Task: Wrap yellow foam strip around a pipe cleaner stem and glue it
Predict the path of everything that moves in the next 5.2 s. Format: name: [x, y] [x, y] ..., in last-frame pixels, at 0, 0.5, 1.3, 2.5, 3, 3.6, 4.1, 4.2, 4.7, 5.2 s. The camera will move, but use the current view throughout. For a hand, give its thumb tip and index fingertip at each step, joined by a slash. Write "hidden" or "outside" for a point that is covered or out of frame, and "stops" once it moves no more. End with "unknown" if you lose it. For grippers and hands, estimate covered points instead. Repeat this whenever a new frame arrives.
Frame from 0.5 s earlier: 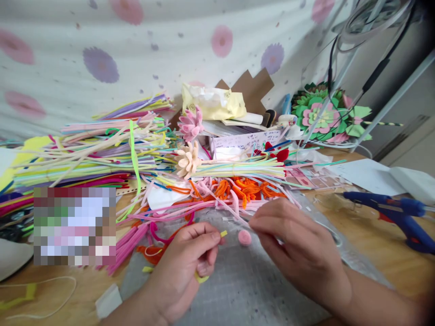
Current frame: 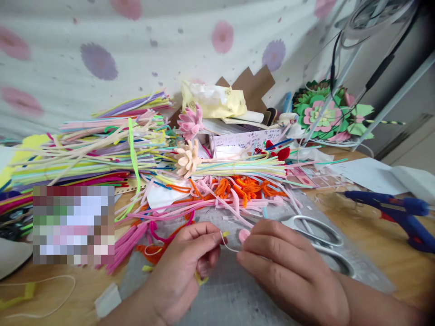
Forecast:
yellow foam strip: [225, 235] [221, 231] [223, 235] [229, 249] [233, 252] [233, 250] [233, 247] [233, 247] [231, 243] [233, 247]
thin white wire stem: [229, 248] [232, 242] [225, 239] [233, 255] [236, 264] [237, 257] [238, 253] [237, 252] hidden hidden
left hand: [225, 234]/[216, 250] [224, 231]/[218, 243] [224, 235]/[224, 245] [228, 247]/[229, 265] [233, 250]/[234, 273] [235, 252]/[240, 263] [233, 247]/[232, 264] [232, 249]/[232, 267] [228, 249]/[232, 265] [229, 251]/[234, 268]
right hand: [254, 268]/[238, 266] [254, 257]/[241, 258] [245, 257]/[236, 256] [231, 245]/[235, 249] [233, 254]/[233, 244] [235, 247]/[232, 242] [236, 245]/[232, 248] [234, 248]/[231, 250] [234, 242]/[232, 250] [230, 254]/[240, 249]

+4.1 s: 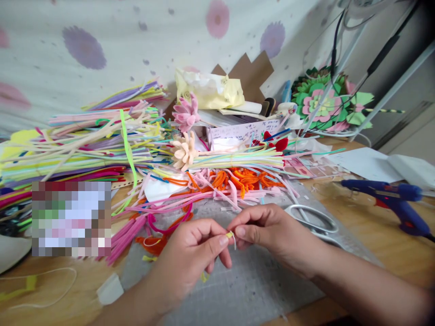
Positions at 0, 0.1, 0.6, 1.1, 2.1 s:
right hand: [232, 233]/[229, 236] [230, 237]/[227, 238] [230, 231]/[229, 239] [226, 242]/[236, 237] [229, 244]/[231, 238]

